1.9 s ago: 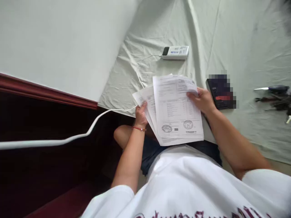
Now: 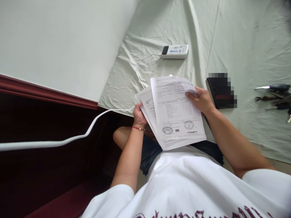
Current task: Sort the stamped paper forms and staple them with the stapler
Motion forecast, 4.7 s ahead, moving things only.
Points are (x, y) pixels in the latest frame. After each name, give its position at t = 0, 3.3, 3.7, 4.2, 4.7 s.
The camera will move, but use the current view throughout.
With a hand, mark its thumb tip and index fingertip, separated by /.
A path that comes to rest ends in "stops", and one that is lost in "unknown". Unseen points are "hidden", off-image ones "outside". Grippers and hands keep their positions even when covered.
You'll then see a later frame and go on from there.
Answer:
stack of stamped paper forms: (176, 113) (186, 108) (176, 108) (174, 112) (173, 112)
left hand: (142, 102)/(147, 99) (148, 104)/(146, 100) (149, 103)/(146, 100) (146, 102)/(146, 98) (146, 102)/(147, 101)

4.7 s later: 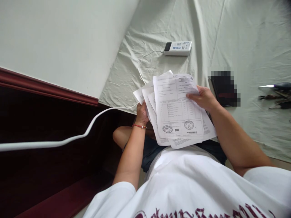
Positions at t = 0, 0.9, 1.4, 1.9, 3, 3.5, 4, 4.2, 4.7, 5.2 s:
stack of stamped paper forms: (176, 110) (182, 91) (171, 107) (188, 98) (176, 108) (176, 108) (176, 108) (175, 108) (177, 108) (180, 100)
right hand: (186, 96)/(186, 93) (199, 83)/(201, 80) (221, 79)/(211, 75) unknown

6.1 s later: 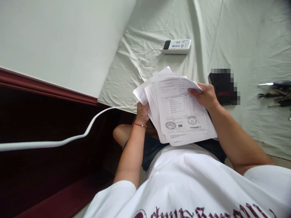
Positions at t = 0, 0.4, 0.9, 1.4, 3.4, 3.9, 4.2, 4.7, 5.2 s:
stack of stamped paper forms: (177, 107) (180, 98) (180, 95) (179, 95) (175, 101) (174, 107) (175, 105) (173, 108) (168, 64)
left hand: (153, 100)/(150, 98) (145, 96)/(147, 92) (136, 95)/(146, 89) (134, 95)/(146, 89) (150, 98)/(154, 95) (153, 101)/(155, 96) (149, 97)/(155, 94) (155, 101)/(154, 95) (148, 95)/(148, 85)
right hand: (188, 89)/(194, 94) (193, 85)/(194, 84) (195, 83)/(197, 82) (196, 83)/(197, 82) (188, 88)/(190, 82) (188, 89)/(189, 87) (191, 85)/(194, 81) (184, 90)/(190, 78) (186, 83)/(185, 75)

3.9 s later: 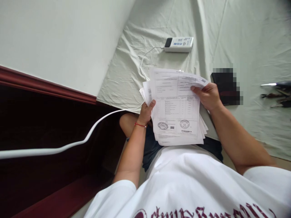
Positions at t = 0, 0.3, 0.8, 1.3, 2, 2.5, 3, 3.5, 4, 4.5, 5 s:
stack of stamped paper forms: (176, 107) (176, 105) (175, 108) (171, 62) (179, 71) (176, 80) (176, 87) (181, 107) (189, 124) (184, 123) (184, 123)
left hand: (154, 100)/(156, 95) (150, 97)/(156, 93) (156, 100)/(155, 94) (150, 94)/(150, 84) (163, 102)/(157, 87) (167, 108)/(162, 96) (166, 110)/(164, 103) (167, 122)/(172, 119) (169, 123)/(174, 123) (161, 125)/(165, 129) (161, 125)/(165, 129)
right hand: (190, 88)/(191, 86) (193, 84)/(197, 81) (186, 89)/(192, 77) (190, 82)/(188, 73) (190, 96)/(188, 77) (187, 100)/(186, 86) (186, 96)/(184, 90) (197, 107)/(192, 111) (202, 105)/(200, 107) (198, 105)/(196, 106) (198, 104)/(195, 105)

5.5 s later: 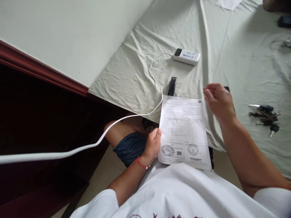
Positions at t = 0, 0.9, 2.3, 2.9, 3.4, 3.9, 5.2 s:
stack of stamped paper forms: (184, 131) (186, 132) (190, 138) (177, 113) (179, 107) (181, 106) (185, 101)
left hand: (163, 128)/(163, 136) (166, 127)/(164, 134) (177, 138)/(179, 143) (165, 123)/(168, 122) (161, 118)/(162, 117) unknown

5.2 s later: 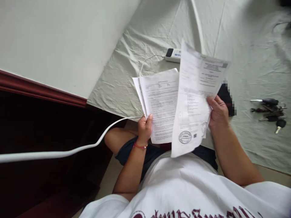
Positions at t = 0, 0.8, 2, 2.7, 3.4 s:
stack of stamped paper forms: (180, 104) (173, 114) (173, 116) (175, 113) (178, 111)
left hand: (151, 114)/(154, 113) (147, 114)/(152, 116) (149, 118)/(151, 120) (156, 118)/(156, 120) (156, 117)/(155, 120)
right hand: (207, 97)/(205, 92) (189, 108)/(188, 106) (188, 108)/(187, 106) (192, 105)/(193, 108) (197, 104)/(197, 107)

